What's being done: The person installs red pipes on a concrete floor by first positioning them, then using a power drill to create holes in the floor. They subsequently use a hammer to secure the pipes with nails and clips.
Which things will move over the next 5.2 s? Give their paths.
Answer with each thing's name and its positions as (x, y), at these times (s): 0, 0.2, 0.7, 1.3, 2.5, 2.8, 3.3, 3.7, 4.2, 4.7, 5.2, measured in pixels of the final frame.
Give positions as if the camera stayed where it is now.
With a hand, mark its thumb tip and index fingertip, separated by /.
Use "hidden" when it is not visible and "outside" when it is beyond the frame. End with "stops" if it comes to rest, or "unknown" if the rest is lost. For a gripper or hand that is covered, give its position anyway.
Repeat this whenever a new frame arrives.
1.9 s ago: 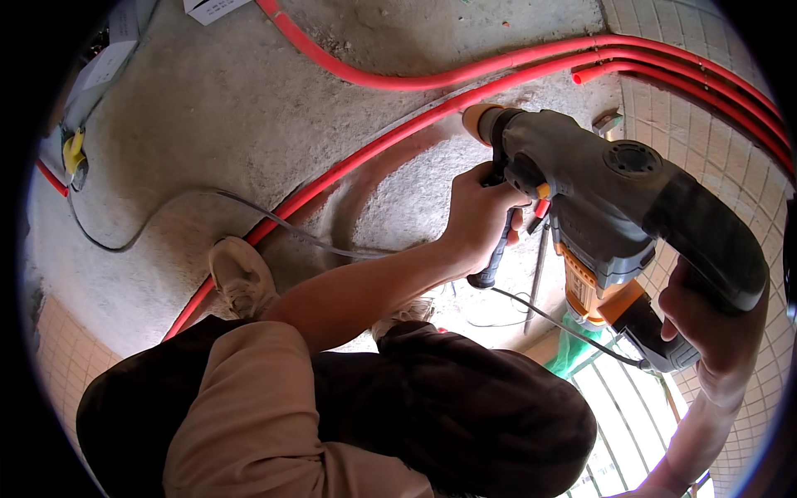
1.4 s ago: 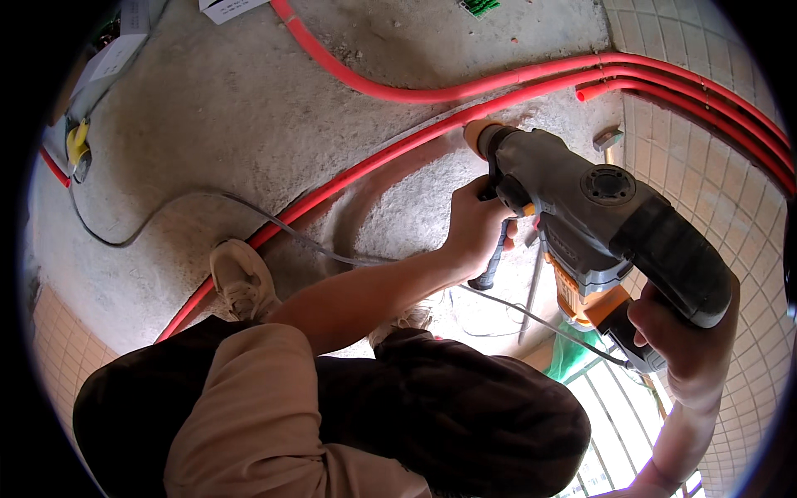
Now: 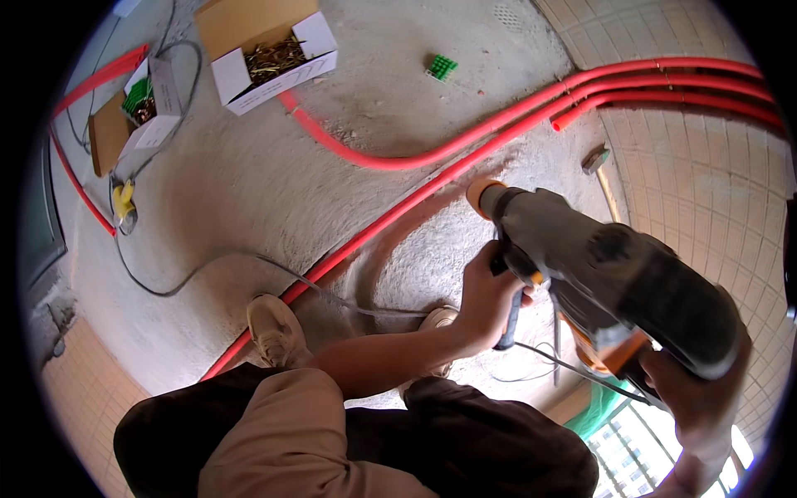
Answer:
gray and orange power drill: (604, 284) (634, 318) (577, 368) (587, 356) stops
hammer with wooden handle: (605, 187) (605, 187) (605, 187) (605, 187) (605, 187) (605, 187) (602, 186) (599, 218) (543, 242) (499, 234) (477, 227)
block of green wall plugs: (441, 67) (441, 67) (433, 66) (534, 235) (385, 96) stops
small green wall plug: hidden hidden hidden hidden (488, 193) (464, 217) (445, 179) hidden hidden hidden hidden
small green wall plug: hidden hidden hidden hidden (497, 195) (526, 241) (595, 248) stops
left hand: (531, 266)/(524, 255) (582, 317)/(570, 271) (421, 84)/(426, 52) (517, 254)/(534, 217) (471, 186)/(477, 173) (459, 222)/(467, 204) (435, 183)/(445, 179) (432, 184)/(443, 181) (429, 182)/(442, 180) (427, 190)/(448, 173) (428, 183)/(438, 157)
right hand: (659, 345)/(674, 298) (682, 405)/(703, 370) (575, 403)/(578, 399) (571, 270)/(565, 241) (498, 197)/(500, 193) (539, 238)/(539, 238) (600, 212)/(612, 199) (584, 239)/(588, 237) (523, 280)/(533, 270) (491, 282)/(504, 254) (482, 268)/(492, 240)

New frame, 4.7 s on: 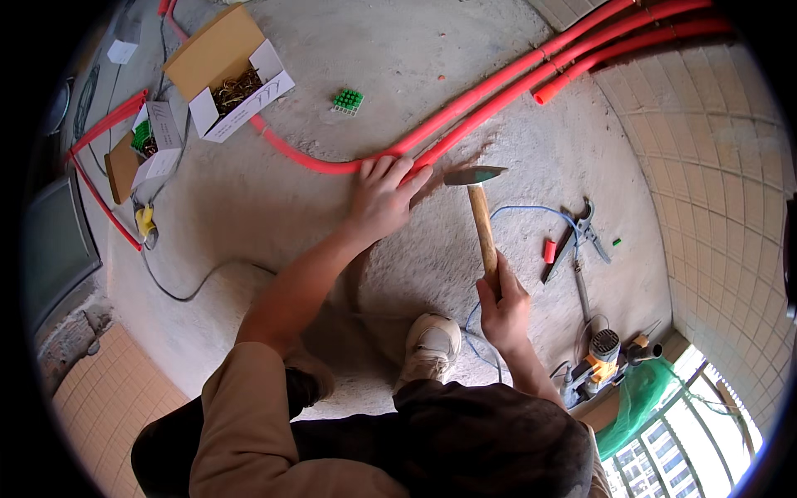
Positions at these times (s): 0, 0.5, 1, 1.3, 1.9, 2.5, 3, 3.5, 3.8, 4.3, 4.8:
hammer with wooden handle: (483, 230) (455, 224) (476, 210) (476, 206) (604, 334) (597, 348) (559, 287) (537, 281) (526, 273) (482, 252) (453, 241)
small green wall plug: (616, 242) (616, 242) (616, 242) (616, 242) hidden hidden (409, 183) hidden hidden hidden (414, 181)
left hand: (409, 188)/(426, 169) (408, 181)/(413, 153) (409, 182)/(415, 154) (406, 180)/(411, 151) (608, 246)/(613, 243) (612, 252)/(617, 249) (398, 187)/(403, 180) (401, 189)/(409, 186) (403, 188)/(412, 182) (411, 190)/(410, 189) (392, 190)/(407, 167)
right hand: (484, 284)/(498, 252) (476, 269)/(482, 238) (496, 262)/(502, 230) (499, 257)/(509, 226) (561, 347)/(582, 335) (564, 353)/(577, 343) (515, 310)/(531, 290) (495, 311)/(515, 288) (489, 308)/(509, 284) (472, 298)/(491, 269) (467, 284)/(480, 253)

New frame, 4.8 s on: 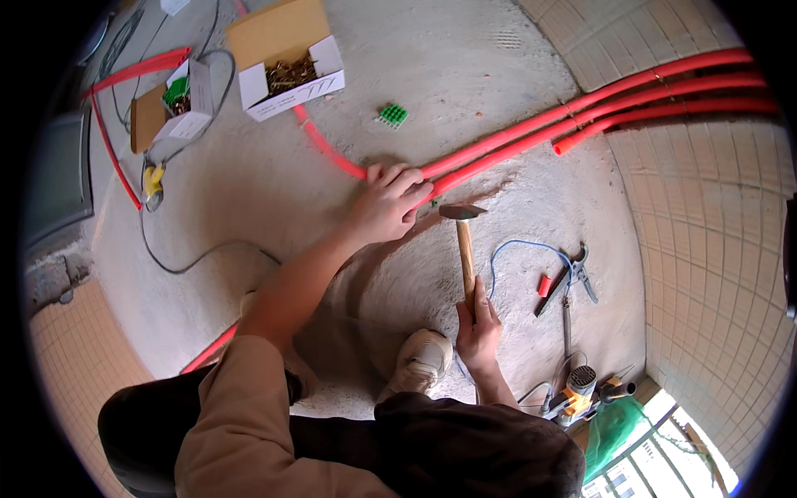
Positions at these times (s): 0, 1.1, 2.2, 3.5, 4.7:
hammer with wooden handle: (466, 261) (492, 256) (514, 277) (487, 276) (498, 275)
brass pipe clip: hidden hidden (277, 60) (447, 201) hidden
left hand: (410, 207)/(430, 189) (424, 221)/(425, 199) (284, 50)/(280, 54) (420, 205)/(421, 197) (179, 106)/(171, 114)
right hand: (466, 305)/(483, 278) (484, 302)/(501, 274) (495, 308)/(511, 288) (470, 315)/(486, 293) (481, 307)/(494, 286)

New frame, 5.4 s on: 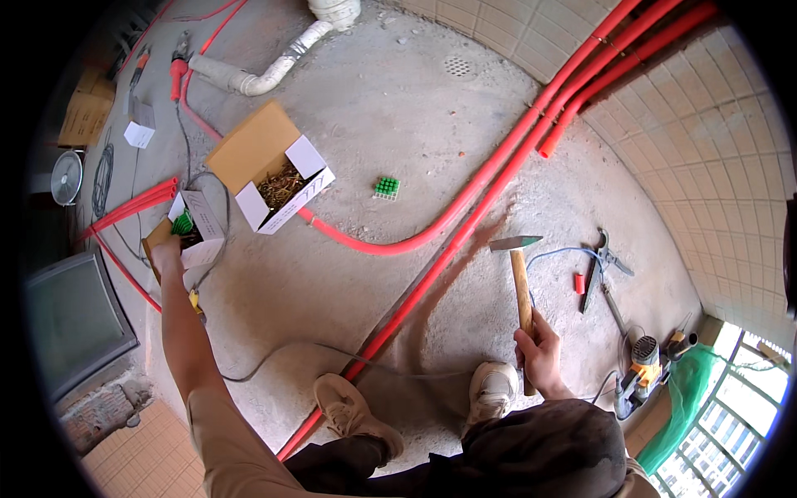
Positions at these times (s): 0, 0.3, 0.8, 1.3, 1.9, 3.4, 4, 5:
hammer with wooden handle: (522, 296) (530, 298) (523, 302) (463, 299) (431, 298) (526, 297) (516, 297) (498, 279)
left hand: (178, 237)/(175, 244) (258, 222)/(257, 222) (385, 260)/(389, 254) (381, 271)/(381, 256) (384, 270)/(374, 249) (443, 259)/(446, 255) (445, 257)/(449, 253) (448, 257)/(450, 250)
right hand: (521, 334)/(528, 310) (523, 334)/(531, 309) (525, 342)/(534, 321) (477, 333)/(479, 312) (455, 321)/(452, 303) (510, 329)/(512, 321) (506, 334)/(511, 322) (514, 314)/(515, 295)

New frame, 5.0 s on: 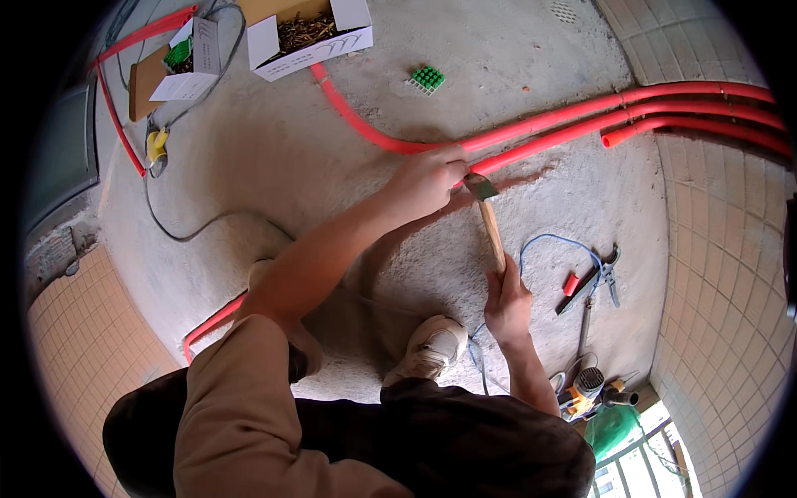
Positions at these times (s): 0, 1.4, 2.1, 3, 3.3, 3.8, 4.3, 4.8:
hammer with wooden handle: (492, 232) (540, 275) (496, 234) (514, 279) (421, 305) (332, 342) (330, 334) (330, 334)
gray power cord: (286, 233) (286, 233) (286, 233) (286, 233) (286, 233) (286, 233) (286, 233) (329, 233)
left hand: (452, 183)/(459, 176) (440, 208)/(437, 201) (439, 210)/(437, 203) (264, 251)/(267, 240) (183, 347)/(176, 341) (268, 357)/(251, 341) (243, 361)/(234, 340) (195, 347)/(184, 346)
right hand: (491, 277)/(502, 257) (504, 288)/(514, 275) (490, 275)/(497, 265) (519, 310)/(532, 286) (466, 318)/(451, 301) (365, 347)/(347, 334) (485, 311)/(487, 295) (476, 338)/(480, 333)

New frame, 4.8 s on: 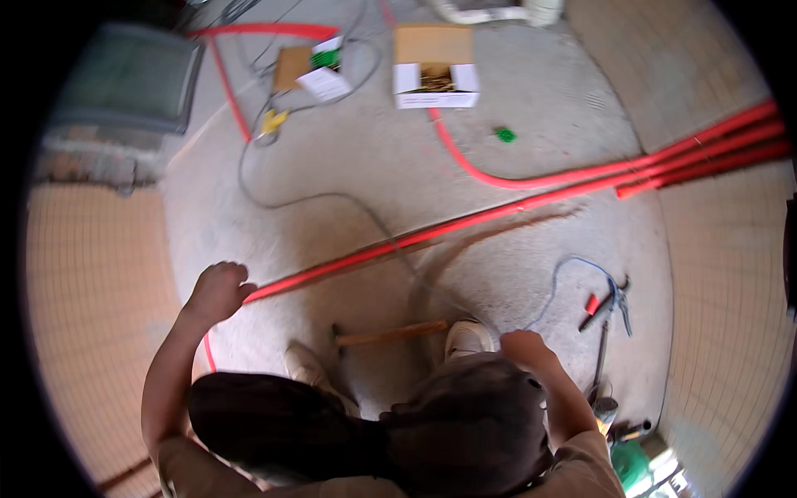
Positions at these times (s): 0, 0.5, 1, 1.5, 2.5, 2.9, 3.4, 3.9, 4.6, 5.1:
gray and orange power drill: (606, 421) (606, 421) (606, 421) (606, 421) (606, 421) (606, 421) (606, 421) (625, 433) (220, 299) (269, 331)
long bent red pipe: (361, 255) (361, 255) (361, 255) (316, 262) (369, 260) (395, 254) (358, 257) (386, 251) stops
gray power cord: (396, 245) (391, 247) (399, 201) (364, 245) (357, 259) (388, 255) (377, 249) stops
left hand: (251, 289)/(239, 285) (276, 386)/(270, 386) (241, 359)/(236, 364) (225, 362)/(225, 365) (240, 313)/(234, 308) (239, 304)/(235, 297) (224, 294)/(221, 289) (269, 324)/(265, 314) (292, 324)/(304, 289) (311, 331)/(317, 318)
right hand: (505, 353)/(508, 351) (464, 315)/(465, 300) (475, 277)/(481, 275) (437, 295)/(448, 289) (480, 359)/(491, 357) (561, 366)/(563, 371) (557, 460)/(535, 450) (637, 437)/(636, 439) (212, 337)/(210, 314) (217, 375)/(221, 353)

